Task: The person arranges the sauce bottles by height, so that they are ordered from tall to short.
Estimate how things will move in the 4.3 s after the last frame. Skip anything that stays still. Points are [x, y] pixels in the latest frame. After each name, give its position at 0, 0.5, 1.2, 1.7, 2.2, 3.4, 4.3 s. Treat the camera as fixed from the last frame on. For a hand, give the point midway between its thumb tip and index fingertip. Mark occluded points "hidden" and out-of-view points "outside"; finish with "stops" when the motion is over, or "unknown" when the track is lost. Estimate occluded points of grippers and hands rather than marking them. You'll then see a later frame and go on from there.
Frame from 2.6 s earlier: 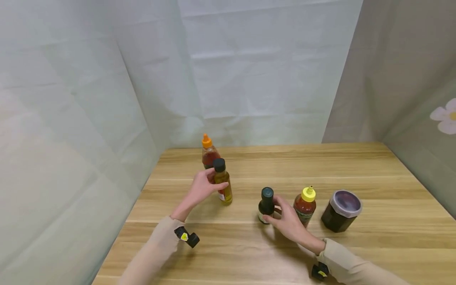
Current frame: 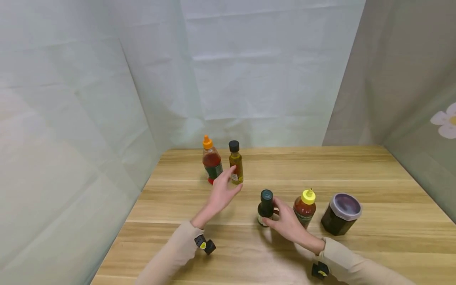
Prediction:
red sauce bottle with yellow cap: [304, 210] [304, 210] [304, 210] [304, 210] [303, 211] [292, 193] [268, 172]
left hand: [231, 175] [249, 202] [262, 212] stops
right hand: [255, 211] [257, 210] [268, 202] [298, 187] [297, 194] [285, 186] [260, 168]

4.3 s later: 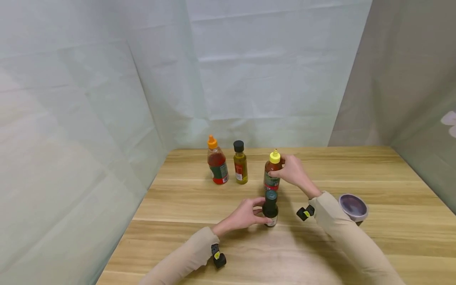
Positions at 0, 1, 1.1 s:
right hand: [264, 168] [257, 164] [256, 164]

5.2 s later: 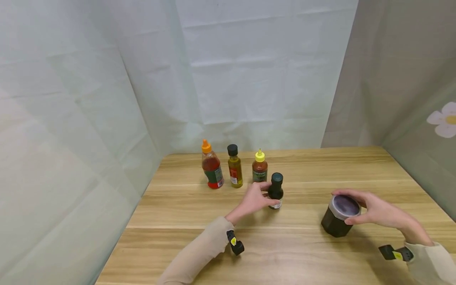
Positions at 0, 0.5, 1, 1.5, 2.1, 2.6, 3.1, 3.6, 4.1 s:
small dark bottle with green cap: [276, 192] [279, 180] [280, 176] stops
dark jar with translucent lid: [341, 215] [341, 216] [340, 215] [340, 215] [340, 215] [334, 206] [324, 186] [317, 177] [311, 174]
left hand: [271, 194] [273, 180] [275, 175] stops
right hand: [333, 207] [332, 206] [332, 206] [334, 207] [333, 208] [327, 198] [317, 177] [309, 168] [303, 165]

